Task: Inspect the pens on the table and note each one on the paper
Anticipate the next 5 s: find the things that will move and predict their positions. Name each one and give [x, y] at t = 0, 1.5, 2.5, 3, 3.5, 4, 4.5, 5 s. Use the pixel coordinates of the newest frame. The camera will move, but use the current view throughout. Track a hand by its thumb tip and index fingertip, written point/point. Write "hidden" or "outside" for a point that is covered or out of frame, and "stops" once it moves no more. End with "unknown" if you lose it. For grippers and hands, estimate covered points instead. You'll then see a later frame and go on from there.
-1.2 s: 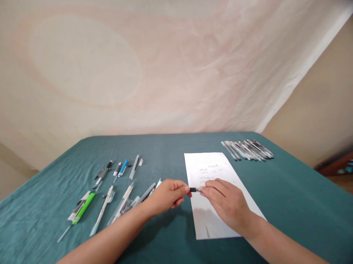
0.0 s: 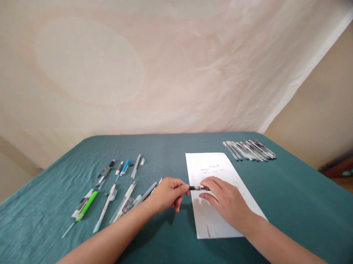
black pen with clear barrel: [202, 188] [200, 198] [201, 194] [201, 193] [201, 194] [201, 193] [200, 191] [201, 197]
left hand: [190, 187]/[189, 197] [190, 197]/[190, 201] [191, 193]/[193, 194] [193, 192]/[193, 193] [192, 188]/[191, 197] [192, 193]/[194, 191] [191, 190]/[191, 200] [193, 184]/[195, 182]
right hand: [203, 193]/[201, 188] [201, 199]/[205, 210] [203, 198]/[205, 202] [203, 197]/[205, 202] [203, 198]/[204, 201] [202, 197]/[205, 205] [204, 195]/[199, 195] [200, 191]/[199, 196]

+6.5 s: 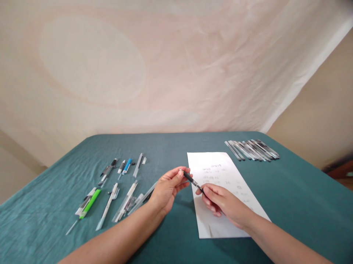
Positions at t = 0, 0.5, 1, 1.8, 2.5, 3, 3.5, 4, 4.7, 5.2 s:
black pen with clear barrel: [199, 187] [198, 182] [199, 180] [199, 182] [197, 189] [198, 187] [201, 178] [200, 181] [197, 181] [195, 186]
left hand: [184, 172]/[186, 169] [182, 169]/[184, 168] [181, 168]/[185, 169] [181, 172]/[180, 179] [182, 169]/[185, 170] [184, 170]/[189, 171] [186, 174]/[188, 182] [183, 173]/[179, 186] [185, 171]/[188, 171] [189, 175]/[189, 176]
right hand: [204, 188]/[200, 193] [204, 189]/[204, 190] [207, 187]/[205, 193] [210, 185]/[206, 192] [202, 199]/[206, 204] [201, 195]/[202, 198] [211, 184]/[205, 175] [210, 187]/[203, 182] [205, 191]/[199, 181] [201, 195]/[195, 192]

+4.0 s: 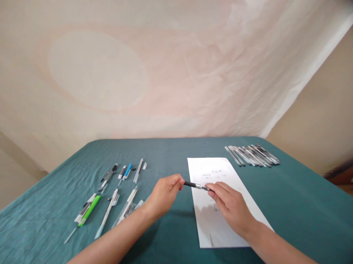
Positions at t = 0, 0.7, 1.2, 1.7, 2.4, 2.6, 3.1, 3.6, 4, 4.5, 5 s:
black pen with clear barrel: [201, 187] [197, 187] [195, 193] [198, 187] [240, 177] [245, 181] [247, 182] [247, 183] [248, 182] [237, 164] [242, 168]
left hand: [184, 179]/[180, 192] [186, 177]/[188, 177] [189, 181]/[190, 182] [184, 174]/[189, 176] [201, 217]/[212, 210] [198, 217]/[210, 212] stops
right hand: [211, 193]/[204, 188] [205, 198]/[199, 187] [201, 202]/[196, 198] [206, 197]/[199, 189] [242, 160]/[242, 164] [248, 160]/[250, 169] [251, 161]/[256, 173] [251, 160]/[255, 172] [248, 161]/[251, 168] [243, 162]/[238, 163] [238, 164]/[232, 162]

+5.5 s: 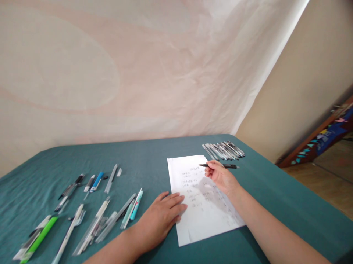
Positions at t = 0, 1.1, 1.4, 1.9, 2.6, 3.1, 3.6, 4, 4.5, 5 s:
black pen with clear barrel: [218, 166] [220, 166] [218, 167] [221, 166] [214, 166] [208, 171] [213, 169] stops
left hand: [177, 217]/[189, 210] [176, 209]/[185, 203] stops
right hand: [210, 164]/[210, 164] [211, 165]/[210, 166] [208, 166]/[207, 168] [209, 164]/[207, 163] [202, 167]/[202, 170] [198, 171]/[197, 171] [201, 174]/[200, 175] stops

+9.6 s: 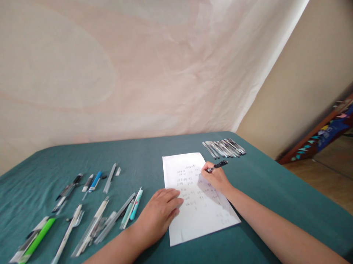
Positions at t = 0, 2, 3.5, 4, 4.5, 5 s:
black pen with clear barrel: [214, 167] [205, 179] [206, 149] stops
right hand: [205, 173]/[204, 174] [205, 171]/[200, 167] [210, 158]/[209, 155] [213, 155]/[214, 154] [213, 156]/[212, 155] [212, 157]/[212, 157]

